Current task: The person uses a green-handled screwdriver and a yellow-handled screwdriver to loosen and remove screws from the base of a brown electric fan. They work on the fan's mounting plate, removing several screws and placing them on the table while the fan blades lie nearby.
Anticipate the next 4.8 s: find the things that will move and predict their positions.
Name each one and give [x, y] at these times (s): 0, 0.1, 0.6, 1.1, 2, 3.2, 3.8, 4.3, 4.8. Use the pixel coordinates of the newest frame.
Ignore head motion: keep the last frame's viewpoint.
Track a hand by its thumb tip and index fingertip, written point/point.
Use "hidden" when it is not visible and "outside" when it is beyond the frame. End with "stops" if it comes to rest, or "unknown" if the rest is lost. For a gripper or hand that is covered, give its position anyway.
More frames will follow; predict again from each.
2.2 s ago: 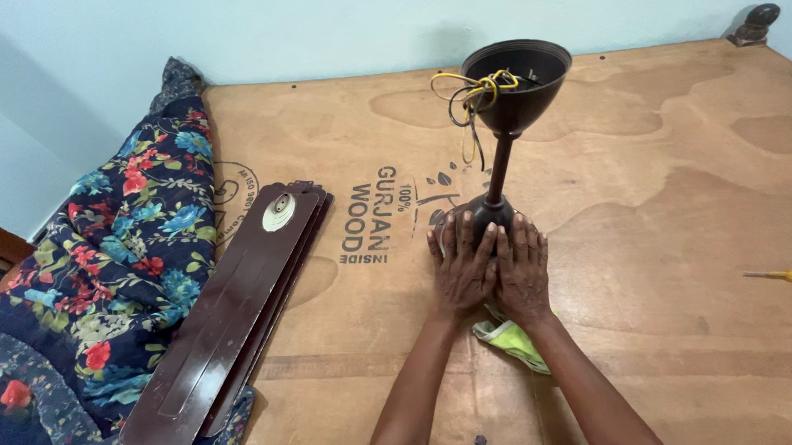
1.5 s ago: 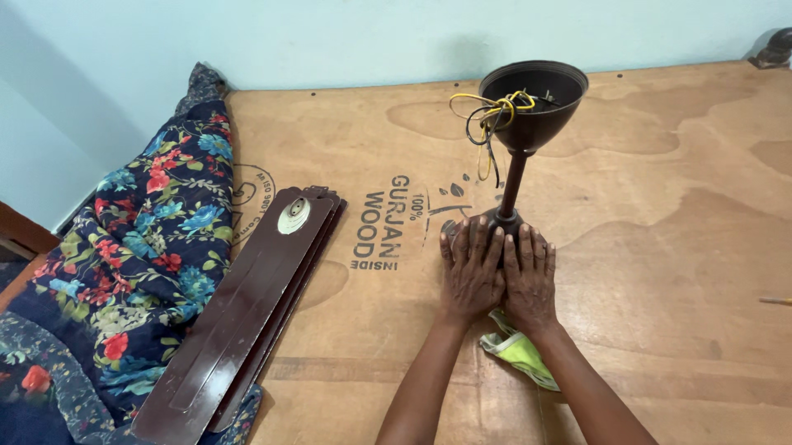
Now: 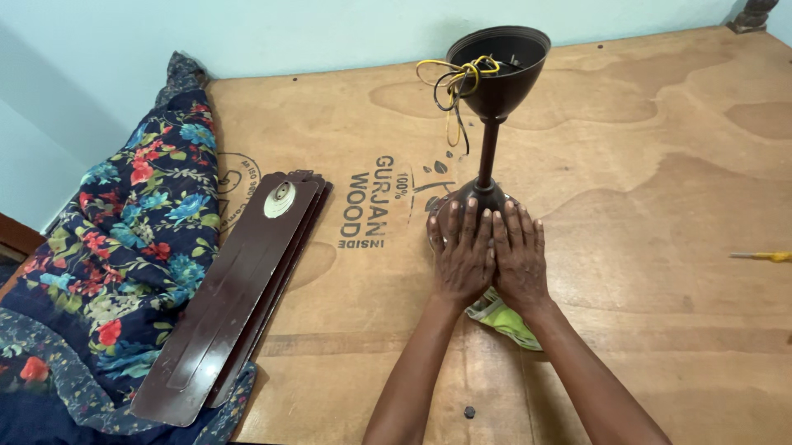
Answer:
green-handled screwdriver: hidden hidden outside outside outside [663, 258] [579, 245] [558, 234] [519, 226]
yellow-handled screwdriver: [772, 256] [772, 256] [772, 256] [772, 256] [772, 256] [640, 243] [563, 259] stops
left hand: [491, 248]/[485, 211] [495, 250]/[489, 212] [517, 255]/[512, 216] [567, 267]/[567, 226] [730, 304]/[739, 262] [637, 289]/[636, 266] [564, 311]/[551, 280] [488, 301]/[478, 285] [429, 240]/[430, 227]
right hand: [492, 247]/[497, 212] [496, 249]/[500, 212] [517, 256]/[523, 218] [559, 278]/[582, 234] [731, 300]/[755, 268] [654, 304]/[657, 274] [591, 275]/[596, 258] [526, 254]/[533, 236] [491, 242]/[493, 226]

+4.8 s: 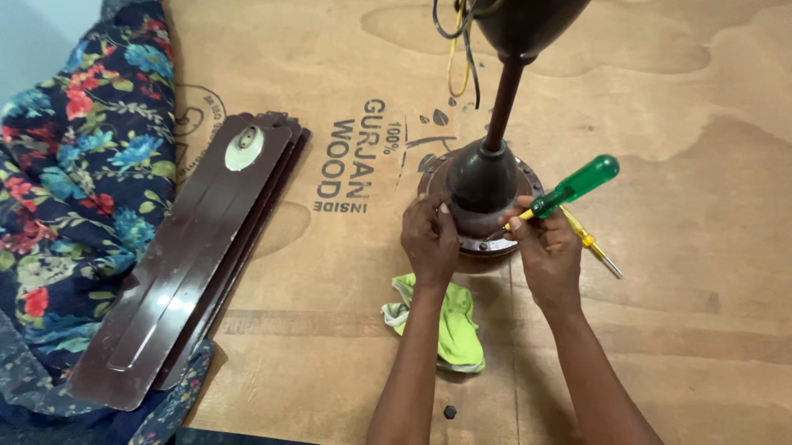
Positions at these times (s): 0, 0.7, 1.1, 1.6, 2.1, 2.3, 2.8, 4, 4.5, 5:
green-handled screwdriver: [548, 203] [524, 202] [522, 207] [513, 204] [500, 208] [501, 205] [520, 202] stops
left hand: [441, 211]/[443, 197] [451, 217]/[439, 189] [451, 216]/[438, 188] [464, 224]/[458, 183] [493, 238]/[484, 217] [500, 240]/[490, 233] [505, 238]/[501, 234] [515, 252]/[471, 185] stops
right hand: [513, 219]/[518, 200] [500, 223]/[503, 210] [495, 224]/[500, 217] [490, 226]/[495, 219] [483, 228]/[490, 218] [487, 228]/[492, 217] [528, 221]/[561, 142] [528, 203]/[517, 164] [529, 198]/[523, 167] [528, 191]/[522, 159]

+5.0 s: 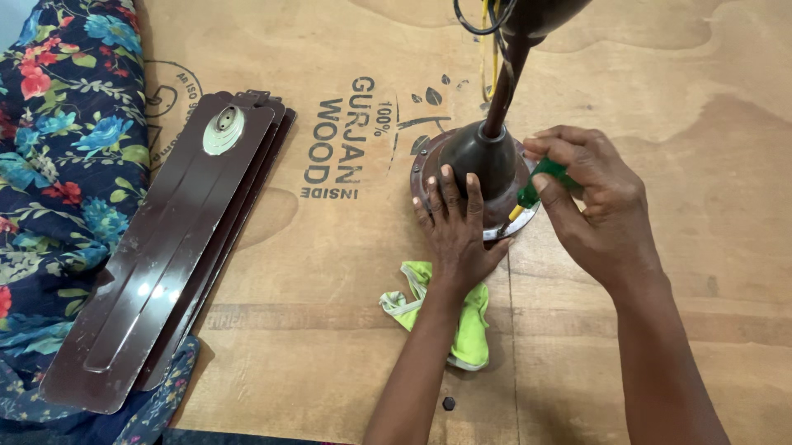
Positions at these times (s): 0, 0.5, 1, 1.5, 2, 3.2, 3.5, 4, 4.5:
green-handled screwdriver: [530, 194] [530, 199] [516, 212] stops
right hand: [535, 180]/[529, 145] [539, 182]/[532, 142] [522, 193]/[508, 150] [526, 189]/[524, 143] [511, 184]/[525, 160] [510, 182]/[535, 171] [516, 187]/[528, 168] [506, 201]/[521, 174] [502, 186]/[542, 172]

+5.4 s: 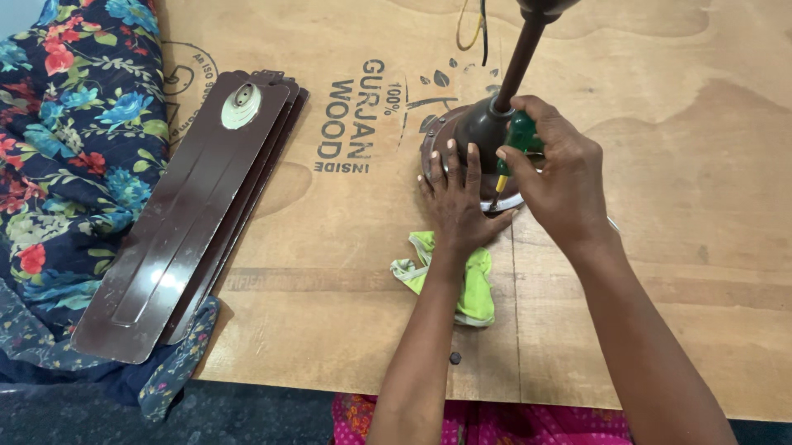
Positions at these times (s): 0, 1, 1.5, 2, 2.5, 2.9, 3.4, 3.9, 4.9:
green-handled screwdriver: [507, 161] [514, 155] [521, 150] [523, 151] [523, 151] [522, 149] [587, 171] [555, 240] [519, 226]
yellow-handled screwdriver: [613, 224] [613, 224] [613, 224] [613, 224] [613, 224] [613, 224] [613, 224] [613, 224] [520, 144]
right hand: [503, 150]/[516, 100] [519, 144]/[544, 78] [509, 131]/[540, 93] [522, 143]/[539, 83] [506, 131]/[540, 99] [521, 134]/[552, 90] [597, 145]/[615, 95] [538, 212]/[552, 186] [518, 166]/[528, 153]

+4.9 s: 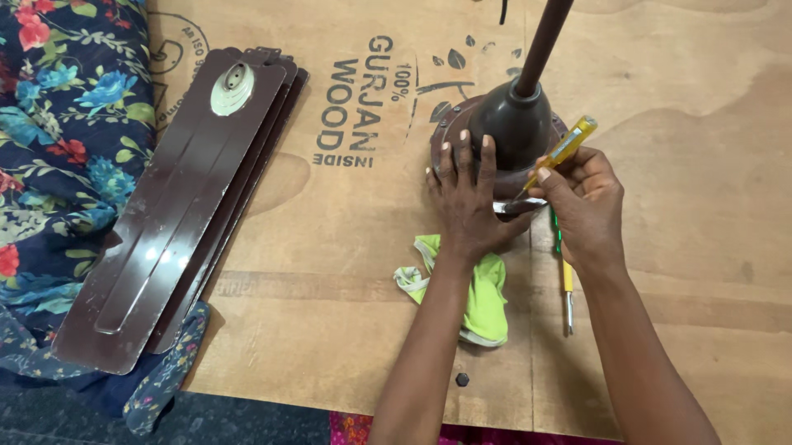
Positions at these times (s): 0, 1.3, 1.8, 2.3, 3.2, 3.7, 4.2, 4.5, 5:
yellow-handled screwdriver: [554, 158] [545, 166] [539, 165] [526, 165] [519, 176] [522, 175] [528, 174] [522, 176] [517, 179]
right hand: [543, 169]/[555, 153] [535, 181]/[584, 125] [534, 185]/[603, 126] [521, 163]/[552, 128] [528, 177]/[536, 136] [532, 169]/[542, 128] [528, 158]/[548, 126] [529, 159]/[555, 137] [531, 172]/[535, 139]

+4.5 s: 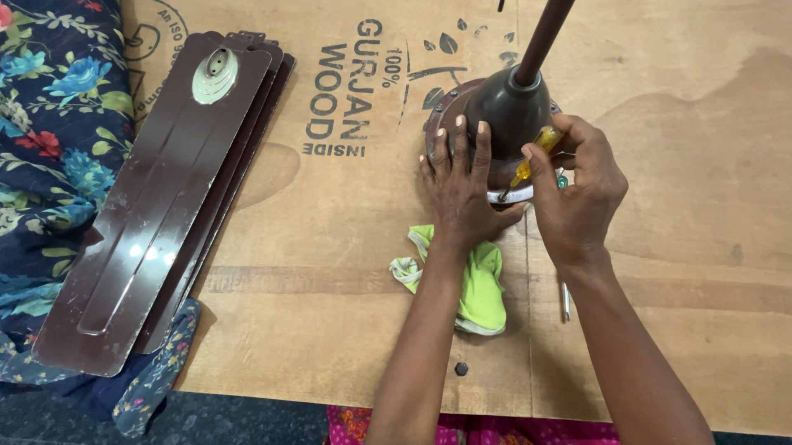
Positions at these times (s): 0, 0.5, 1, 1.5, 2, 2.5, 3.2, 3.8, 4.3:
right hand: [528, 143]/[554, 120] [529, 157]/[535, 122] [524, 149]/[543, 122] [526, 154]/[542, 123] [544, 162]/[557, 120] [526, 152]/[540, 117] [531, 152]/[539, 122] [541, 147]/[540, 131] [557, 144]/[558, 123]

